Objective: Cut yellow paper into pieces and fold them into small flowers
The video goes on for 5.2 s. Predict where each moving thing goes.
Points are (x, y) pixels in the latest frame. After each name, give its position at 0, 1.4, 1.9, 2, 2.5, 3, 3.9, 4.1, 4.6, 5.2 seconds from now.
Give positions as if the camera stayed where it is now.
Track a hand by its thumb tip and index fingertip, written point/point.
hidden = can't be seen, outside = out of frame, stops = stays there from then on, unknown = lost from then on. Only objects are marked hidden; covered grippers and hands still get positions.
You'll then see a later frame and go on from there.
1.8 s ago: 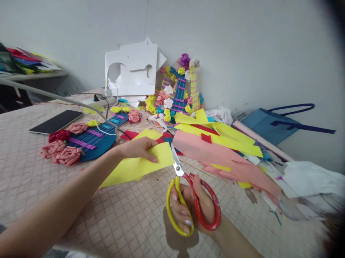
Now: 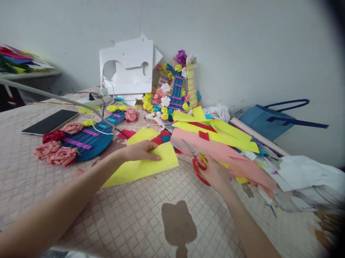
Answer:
red and yellow handled scissors: (196, 159) (206, 165) stops
yellow paper strip: (143, 166) (156, 166) (155, 140) (159, 148) (170, 168) (171, 166) (162, 181) (162, 183) (170, 174) (174, 171)
yellow paper strip: hidden (180, 167) (174, 160) (170, 155) stops
left hand: (162, 161)/(158, 160) (160, 157)/(158, 157) (156, 135)/(153, 136) (161, 139)/(158, 139) (173, 154)/(168, 156) (173, 158)/(171, 157) (175, 169)/(169, 170) (177, 167)/(171, 168) (175, 172)/(170, 171) (174, 170)/(169, 172)
right hand: (196, 162)/(202, 162) (197, 160)/(203, 167) (199, 155)/(199, 154) (187, 161)/(183, 156) (179, 164)/(178, 164) (183, 164)/(181, 164) (176, 168)/(177, 171) (175, 168)/(177, 173) (183, 162)/(184, 166) (188, 159)/(189, 163)

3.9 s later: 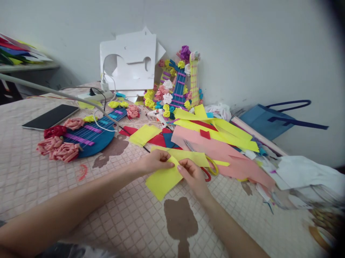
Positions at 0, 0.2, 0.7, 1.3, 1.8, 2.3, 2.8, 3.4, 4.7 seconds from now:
yellow paper strip: (165, 178) (165, 180) (173, 171) (177, 168) (177, 168) (178, 167) (176, 170) (163, 184) (168, 173)
left hand: (178, 166)/(172, 167) (179, 164)/(174, 165) (178, 169)/(172, 168) (176, 168)/(172, 169) (176, 170)/(170, 169) (174, 179)/(173, 174) (175, 177)/(173, 173) (179, 162)/(171, 165) (177, 170)/(169, 169)
right hand: (178, 166)/(179, 168) (178, 166)/(180, 171) (186, 160)/(187, 164) (191, 157)/(191, 161) (190, 158)/(191, 161) (191, 157)/(191, 160) (188, 159)/(189, 163) (178, 165)/(178, 171) (184, 163)/(183, 168)

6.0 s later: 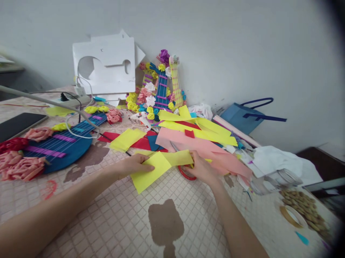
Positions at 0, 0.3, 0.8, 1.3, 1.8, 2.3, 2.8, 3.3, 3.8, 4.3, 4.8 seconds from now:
red and yellow handled scissors: (185, 167) (192, 164) (215, 144) (176, 168) (168, 176) (168, 175) (168, 174) (168, 174) (167, 176) stops
yellow paper strip: (151, 172) (151, 172) (153, 175) (142, 153) (139, 150) (139, 153) (138, 154) (137, 152) (137, 153) (138, 155) (138, 156)
left hand: (158, 170)/(155, 171) (157, 171)/(156, 172) (158, 173)/(159, 175) (147, 147)/(149, 148) (143, 143)/(147, 145) (144, 154)/(147, 152) (142, 156)/(144, 153) (141, 154)/(142, 151) (141, 156)/(142, 152) (142, 158)/(143, 154) (142, 159)/(144, 155)
right hand: (185, 167)/(188, 155) (191, 162)/(196, 149) (208, 150)/(214, 148) (195, 167)/(169, 183) (187, 168)/(161, 193) (187, 167)/(163, 195) (187, 168)/(160, 193) (185, 168)/(166, 193) (182, 170)/(162, 195) (184, 169)/(165, 193) (182, 171)/(161, 196)

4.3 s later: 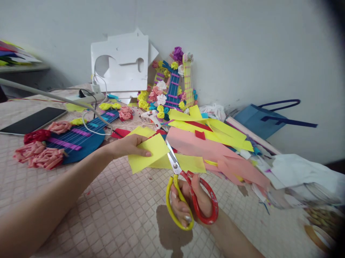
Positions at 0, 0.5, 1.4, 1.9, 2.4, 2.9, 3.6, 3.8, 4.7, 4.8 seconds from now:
red and yellow handled scissors: (181, 177) (179, 179) (180, 177) (179, 179) (179, 177) (180, 177) (190, 175) (208, 162) (205, 161) (202, 159)
yellow paper strip: (149, 153) (148, 155) (151, 158) (151, 160) (151, 160) (151, 163) (141, 137) (137, 136) stops
yellow paper strip: (181, 163) (181, 163) (181, 163) (181, 163) (181, 163) (181, 163) (181, 163) (178, 163) (170, 160) (171, 159)
left hand: (152, 156)/(153, 153) (153, 158)/(154, 153) (155, 162)/(154, 158) (155, 164)/(154, 160) (155, 165)/(155, 162) (156, 169)/(157, 166) (146, 131)/(145, 121) (170, 152)/(171, 150) (168, 154)/(161, 154) (169, 155)/(162, 155)
right hand: (196, 172)/(175, 195) (194, 174)/(172, 198) (194, 172)/(174, 196) (193, 173)/(172, 197) (193, 173)/(174, 196) (192, 172)/(174, 196) (186, 184)/(192, 183) (202, 166)/(206, 169) (202, 163)/(204, 161) (200, 166)/(196, 157)

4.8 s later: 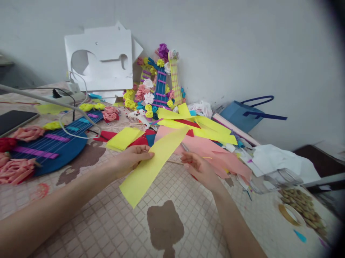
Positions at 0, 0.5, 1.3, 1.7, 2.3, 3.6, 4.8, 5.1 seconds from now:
yellow paper strip: (154, 162) (155, 159) (152, 167) (149, 186) (152, 191) (157, 172) (155, 162) (156, 171)
left hand: (157, 156)/(150, 156) (157, 157)/(152, 159) (152, 151)/(156, 159) (157, 163)/(152, 165) (158, 167)/(153, 170) (160, 176)/(157, 173) (157, 170)/(156, 166) (155, 177)/(153, 174)
right hand: (188, 164)/(185, 155) (160, 159)/(159, 156) (164, 166)/(161, 166) (169, 159)/(162, 159) (159, 165)/(161, 172) (162, 163)/(161, 161) (157, 172)/(156, 167) (164, 164)/(163, 163)

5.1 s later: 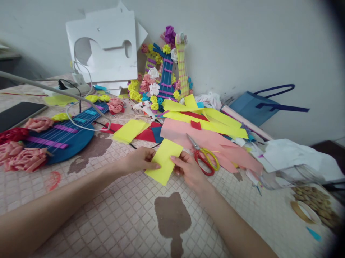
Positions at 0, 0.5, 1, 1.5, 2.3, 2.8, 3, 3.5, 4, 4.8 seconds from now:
red and yellow handled scissors: (199, 151) (199, 151) (199, 151) (199, 151) (199, 151) (199, 151) (199, 151) (201, 149) (191, 148) (173, 168)
yellow paper strip: (164, 162) (162, 171) (162, 177) (158, 172) (142, 184) (152, 163) (152, 163) (152, 164) (145, 149) (140, 138)
left hand: (162, 169)/(160, 165) (159, 177)/(150, 172) (157, 183)/(154, 178) (154, 179)/(149, 173) (164, 158)/(157, 161) (161, 160)/(157, 161) (161, 159)/(156, 161) (159, 165)/(158, 162) (151, 147)/(154, 145) (145, 136)/(147, 136)
right hand: (171, 156)/(170, 155) (177, 152)/(175, 159) (171, 156)/(172, 161) (171, 160)/(175, 167) (161, 168)/(164, 173) (197, 154)/(203, 153) (201, 159)/(207, 155) (206, 157)/(208, 154) (205, 160)/(178, 157) (192, 159)/(161, 183)

